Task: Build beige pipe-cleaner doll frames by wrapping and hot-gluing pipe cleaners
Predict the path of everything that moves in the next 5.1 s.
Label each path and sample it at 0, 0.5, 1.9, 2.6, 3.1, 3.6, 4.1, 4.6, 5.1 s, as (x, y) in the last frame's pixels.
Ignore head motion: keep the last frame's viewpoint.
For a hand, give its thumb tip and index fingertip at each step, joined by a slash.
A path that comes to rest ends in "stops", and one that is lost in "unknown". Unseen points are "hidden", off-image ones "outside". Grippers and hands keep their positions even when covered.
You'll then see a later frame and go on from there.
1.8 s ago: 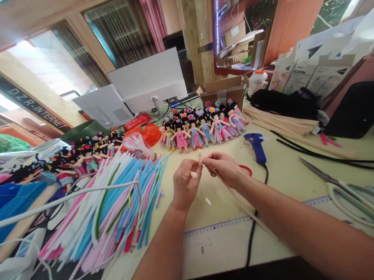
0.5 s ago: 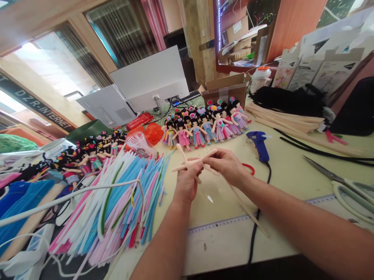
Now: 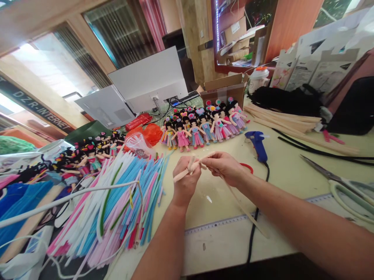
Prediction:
beige pipe-cleaner doll frame: (194, 166) (197, 159) (196, 159) (194, 162) (192, 162) (195, 165) (196, 161) (198, 166) (198, 165)
left hand: (201, 164)/(200, 165) (195, 162)/(188, 154) (202, 162)/(197, 159) (197, 159)/(196, 168) (203, 163)/(200, 167) (206, 166)/(201, 162) (183, 152)/(202, 165) (200, 164)/(197, 165) (200, 163)/(197, 165)
right hand: (198, 162)/(205, 165) (206, 151)/(211, 153) (204, 155)/(210, 159) (197, 162)/(202, 163) (198, 161)/(205, 164) (201, 158)/(208, 162) (203, 156)/(208, 156) (200, 163)/(204, 164) (200, 160)/(204, 160)

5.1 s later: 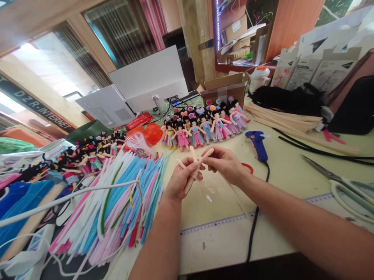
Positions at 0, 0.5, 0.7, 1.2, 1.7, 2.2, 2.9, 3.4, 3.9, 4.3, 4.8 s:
beige pipe-cleaner doll frame: (198, 165) (197, 163) (197, 162) (201, 156) (196, 161) (192, 163) (193, 156) (189, 163) (183, 164) (181, 162) (178, 160)
left hand: (200, 162)/(197, 165) (201, 162)/(197, 165) (203, 163)/(199, 165) (187, 163)/(184, 148) (191, 160)/(203, 162) (202, 163)/(199, 164) (199, 157)/(190, 159) (195, 157)/(199, 159) (194, 159)/(197, 164) (195, 158)/(193, 160) (189, 156)/(186, 157)
right hand: (200, 160)/(204, 160) (200, 160)/(206, 162) (200, 159)/(207, 162) (209, 148)/(214, 151) (204, 156)/(207, 156) (201, 158)/(206, 161) (206, 150)/(210, 151) (196, 160)/(198, 161) (192, 163)/(200, 165) (213, 168)/(220, 166) (362, 105)/outside

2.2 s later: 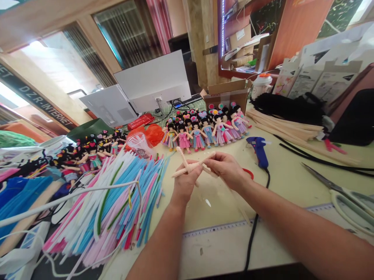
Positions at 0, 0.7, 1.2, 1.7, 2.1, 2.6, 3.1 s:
beige pipe-cleaner doll frame: (193, 166) (195, 159) (190, 166) (184, 166) (182, 165) (179, 162) (181, 162)
left hand: (204, 167)/(200, 167) (200, 160)/(191, 162) (197, 160)/(201, 163) (196, 163)/(198, 167) (197, 162)/(194, 164) (190, 159)/(187, 160) (190, 160)/(189, 161)
right hand: (203, 162)/(207, 164) (208, 154)/(212, 155) (198, 164)/(200, 164) (194, 166)/(201, 168) (214, 172)/(221, 170) (363, 116)/outside (329, 119)/outside

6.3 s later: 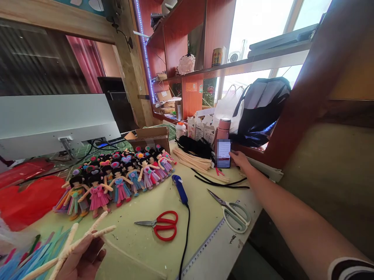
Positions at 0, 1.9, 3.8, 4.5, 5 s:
beige pipe-cleaner doll frame: (79, 244) (79, 242) (90, 244) (86, 248) (81, 253)
right hand: (229, 152)/(231, 152) (230, 151)/(232, 151) (107, 242)/(107, 243) (99, 245)/(117, 240) (95, 249)/(111, 246)

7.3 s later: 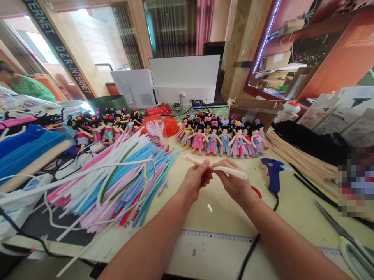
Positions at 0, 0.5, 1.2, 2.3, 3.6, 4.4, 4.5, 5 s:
beige pipe-cleaner doll frame: (202, 163) (201, 162) (202, 160) (201, 165) (208, 154) (200, 163) stops
left hand: (210, 159)/(210, 172) (214, 164)/(212, 172) (212, 162)/(212, 170) (215, 167)/(212, 172) (202, 155)/(199, 165) (212, 162)/(209, 169) stops
right hand: (214, 168)/(211, 172) (213, 165)/(216, 171) (215, 166)/(218, 173) (214, 166)/(214, 170) (226, 159)/(226, 163) (215, 167)/(212, 167) (216, 166)/(212, 167) (213, 165)/(214, 171)

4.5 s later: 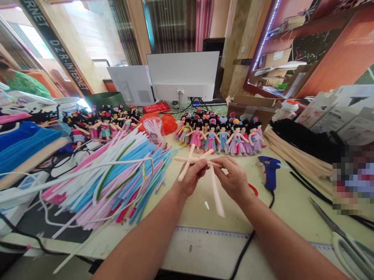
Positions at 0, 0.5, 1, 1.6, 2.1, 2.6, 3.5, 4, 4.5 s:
left hand: (209, 160)/(208, 168) (210, 161)/(209, 168) (212, 163)/(209, 168) (212, 162)/(206, 173) (207, 160)/(207, 172) (207, 156)/(209, 171) (213, 167)/(211, 170) (214, 166)/(213, 172) (210, 164)/(208, 170)
right hand: (213, 164)/(209, 165) (210, 163)/(212, 169) (214, 159)/(213, 169) (208, 165)/(212, 170) (208, 169)/(211, 173) (207, 168)/(207, 173) (212, 164)/(213, 169) (213, 164)/(215, 169) (213, 164)/(215, 163)

